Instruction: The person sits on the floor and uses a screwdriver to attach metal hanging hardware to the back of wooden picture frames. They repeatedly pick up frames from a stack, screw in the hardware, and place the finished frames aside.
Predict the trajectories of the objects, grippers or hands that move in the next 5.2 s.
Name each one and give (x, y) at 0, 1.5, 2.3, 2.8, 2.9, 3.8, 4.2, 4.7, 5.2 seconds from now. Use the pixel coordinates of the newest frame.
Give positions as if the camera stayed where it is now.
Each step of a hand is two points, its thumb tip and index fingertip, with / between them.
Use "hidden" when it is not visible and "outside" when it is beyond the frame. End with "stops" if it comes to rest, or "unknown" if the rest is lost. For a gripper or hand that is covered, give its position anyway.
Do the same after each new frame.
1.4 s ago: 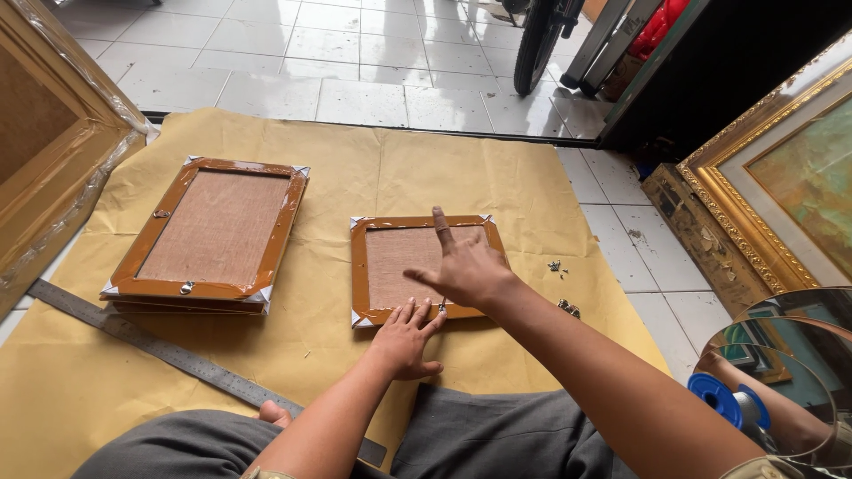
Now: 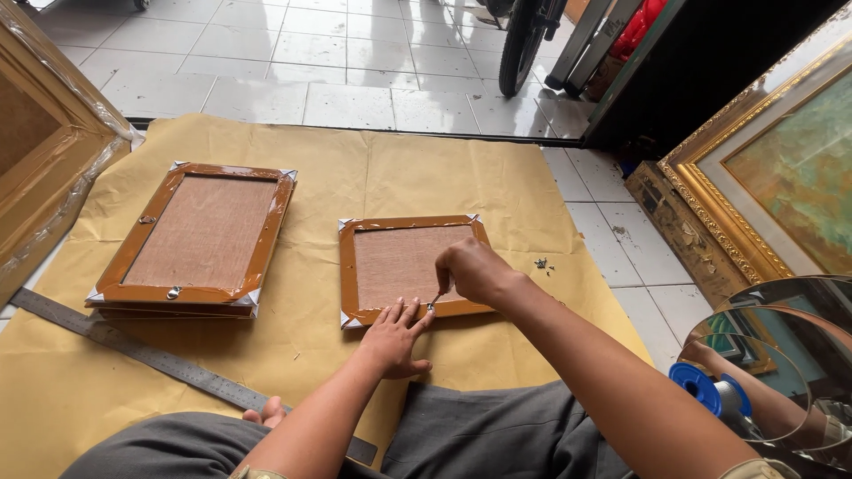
screwdriver with clear and red handle: (441, 291) (437, 290) (443, 288) (442, 287) (443, 280) (471, 309) (476, 345) (476, 362) (476, 362)
right hand: (447, 278)/(442, 289) (429, 273)/(445, 289) (447, 258)/(454, 268) (456, 279)/(420, 274) (423, 307)/(423, 223) (490, 318)/(483, 314) (490, 352)/(481, 341) (427, 301)/(433, 302) (435, 299)/(438, 298)

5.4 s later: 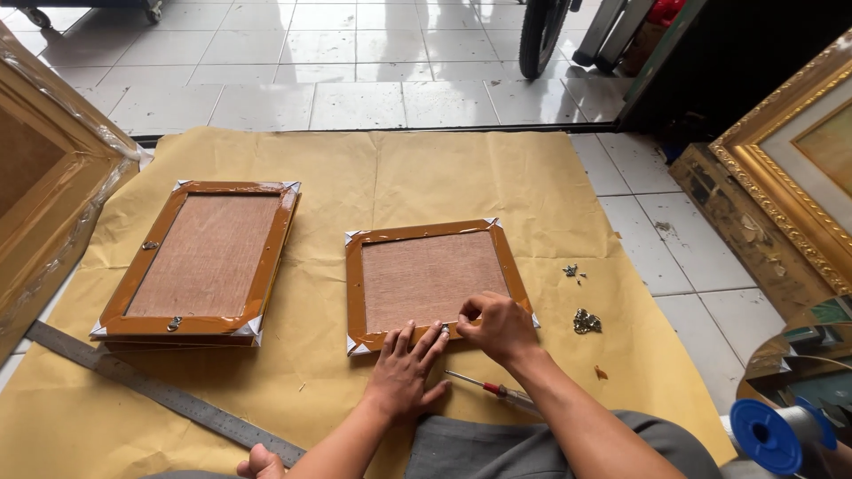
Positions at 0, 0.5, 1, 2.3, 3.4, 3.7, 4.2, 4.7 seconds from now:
small metal frame hanger: (445, 327) (445, 327) (445, 327) (445, 327) (464, 338) (573, 278) (593, 312) hidden
tiny metal screw: (461, 318) (620, 236) (586, 268) hidden hidden hidden hidden hidden
left hand: (451, 383)/(446, 333) (453, 374)/(452, 333) (454, 368)/(455, 327) (441, 378)/(433, 336) (445, 383)/(434, 340) (446, 387)/(435, 347) (445, 368)/(447, 330) (445, 366)/(452, 327)
right hand: (462, 319)/(465, 317) (623, 235)/(620, 241) (591, 268)/(589, 274) (458, 333)/(463, 332) (465, 339)/(469, 344) (577, 278)/(578, 281) (600, 311)/(615, 324) (588, 315)/(617, 326)

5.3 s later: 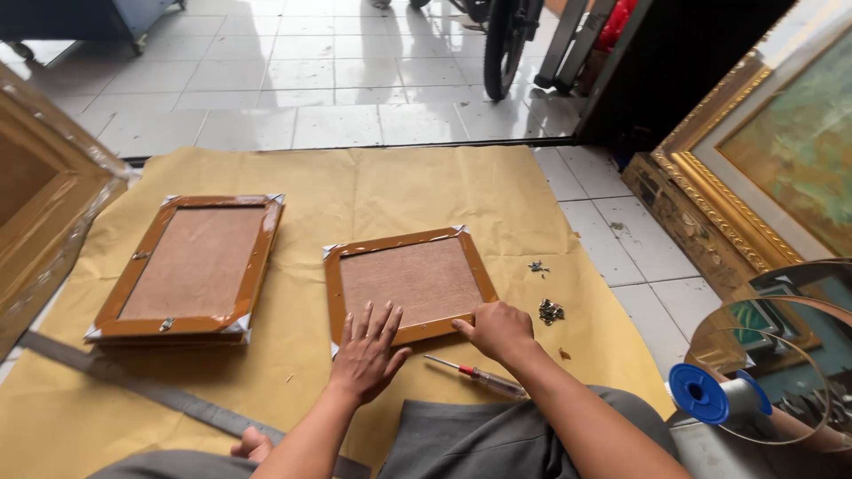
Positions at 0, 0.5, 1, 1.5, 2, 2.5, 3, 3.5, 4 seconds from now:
brown wooden picture frame with white corners: (410, 289) (411, 289) (412, 285) (412, 289) (424, 285) (632, 306) outside outside outside
left hand: (409, 351)/(400, 309) (395, 314)/(375, 287) (396, 316)/(378, 290) (343, 295)/(320, 290) (328, 270)/(320, 277) (497, 286)/(486, 317) outside outside outside
right hand: (452, 323)/(476, 333) (424, 360)/(439, 360) (454, 292)/(459, 300) (476, 283)/(489, 288) (513, 277)/(513, 276) (795, 364)/(785, 341) outside unknown

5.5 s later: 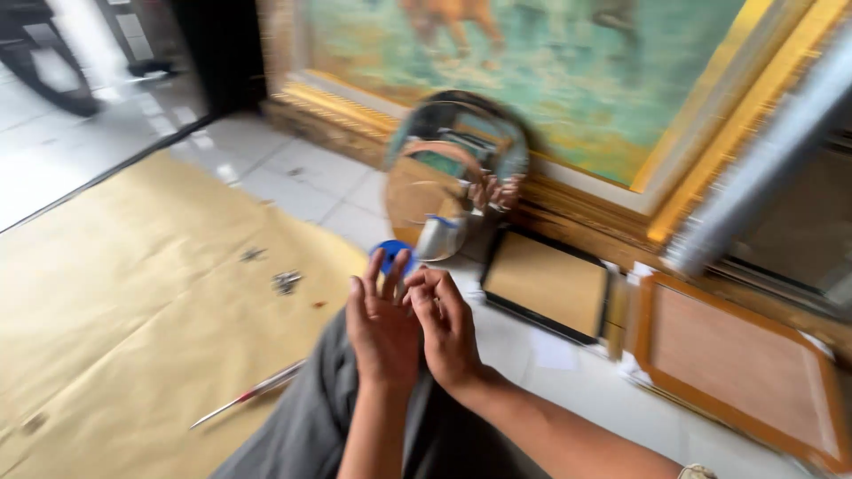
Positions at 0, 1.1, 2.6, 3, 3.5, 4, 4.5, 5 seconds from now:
brown wooden picture frame with white corners: outside outside outside outside outside outside outside (73, 389)
left hand: (351, 282)/(380, 253) outside/(73, 460) outside outside outside outside outside outside
right hand: (417, 287)/(406, 285) (141, 373)/(153, 371) outside outside outside outside (46, 364)/(41, 368) (169, 264)/(165, 283)

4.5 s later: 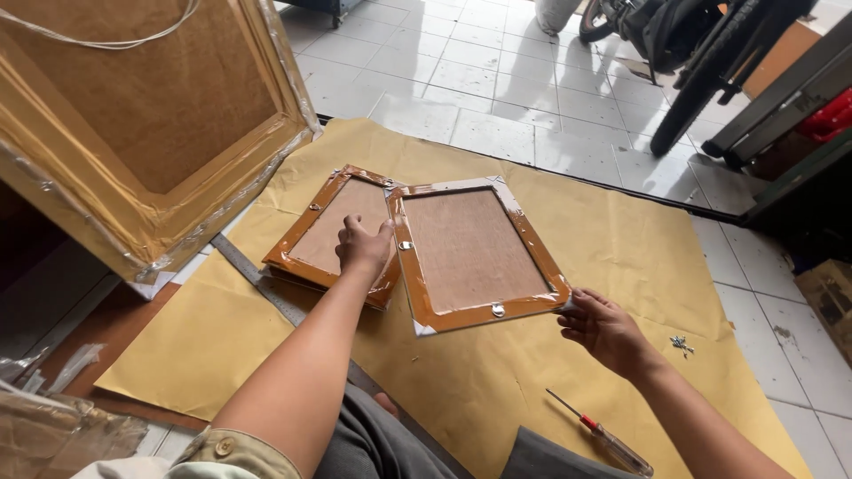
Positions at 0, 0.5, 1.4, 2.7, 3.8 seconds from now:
screwdriver with clear and red handle: (596, 428) (596, 428) (596, 428) (596, 314) (587, 325)
brown wooden picture frame with white corners: (473, 253) (541, 301) (536, 296) (566, 306) (566, 306)
left hand: (390, 223)/(359, 220) (460, 263)/(449, 267) (462, 309)/(434, 305) (530, 394)/(540, 354) (529, 393)/(542, 357)
right hand: (576, 295)/(572, 293) (676, 315)/(657, 322) (609, 354)/(614, 334) (612, 309)/(633, 296) (588, 313)/(603, 300)

